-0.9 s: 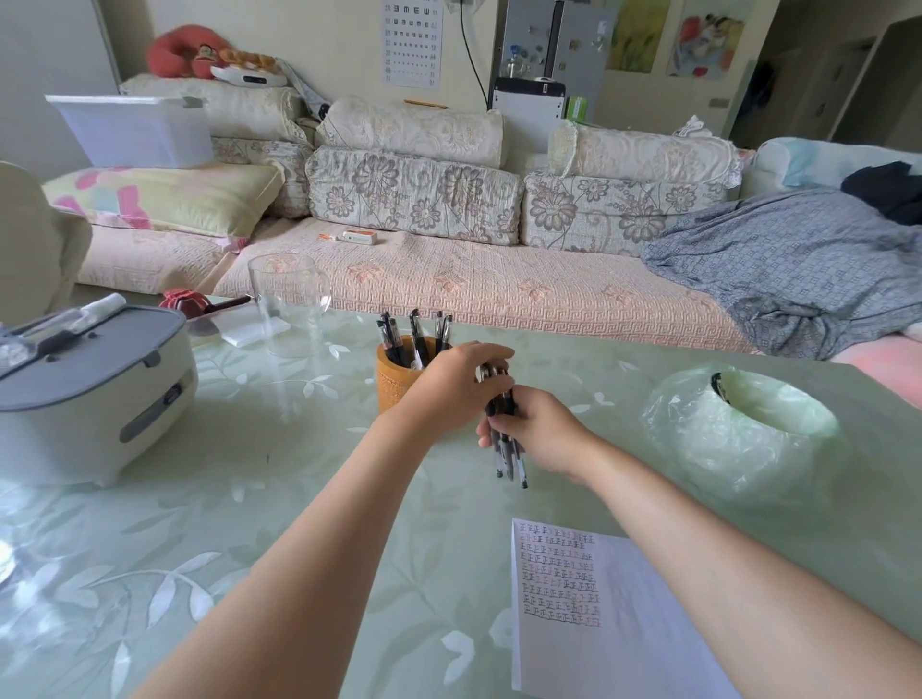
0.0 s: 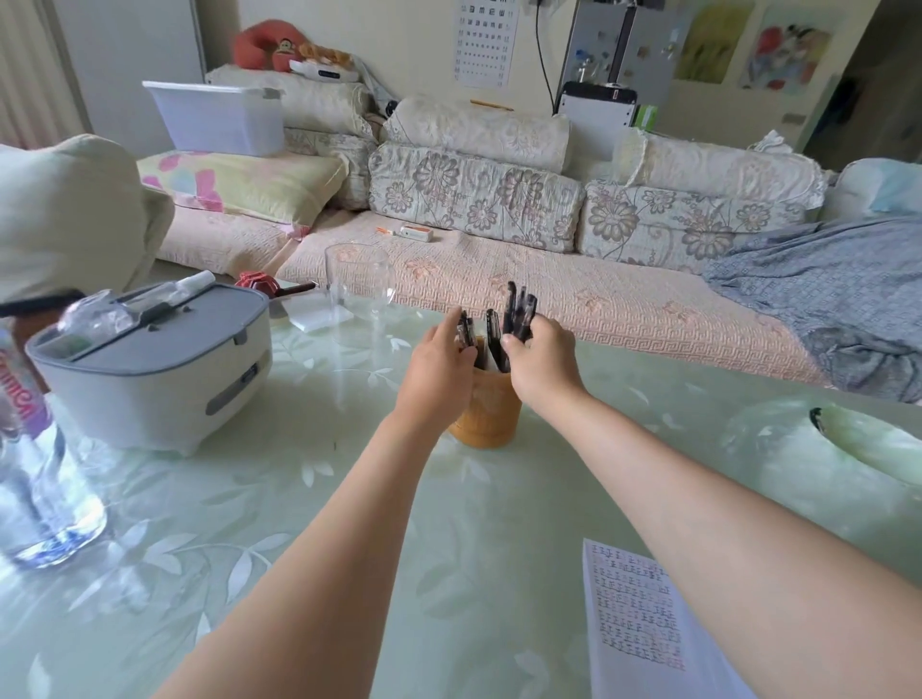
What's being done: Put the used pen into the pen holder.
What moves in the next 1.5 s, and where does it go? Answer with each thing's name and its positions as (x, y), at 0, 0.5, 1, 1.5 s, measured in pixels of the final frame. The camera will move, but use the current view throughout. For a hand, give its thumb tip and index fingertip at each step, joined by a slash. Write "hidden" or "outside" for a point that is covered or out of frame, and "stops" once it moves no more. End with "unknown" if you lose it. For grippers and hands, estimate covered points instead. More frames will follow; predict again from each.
left hand: (465, 343)/(457, 303) (471, 354)/(456, 306) (473, 353)/(451, 304) (471, 354)/(451, 322)
right hand: (509, 334)/(516, 341) (497, 328)/(530, 282) (503, 345)/(519, 271) (517, 361)/(524, 379)

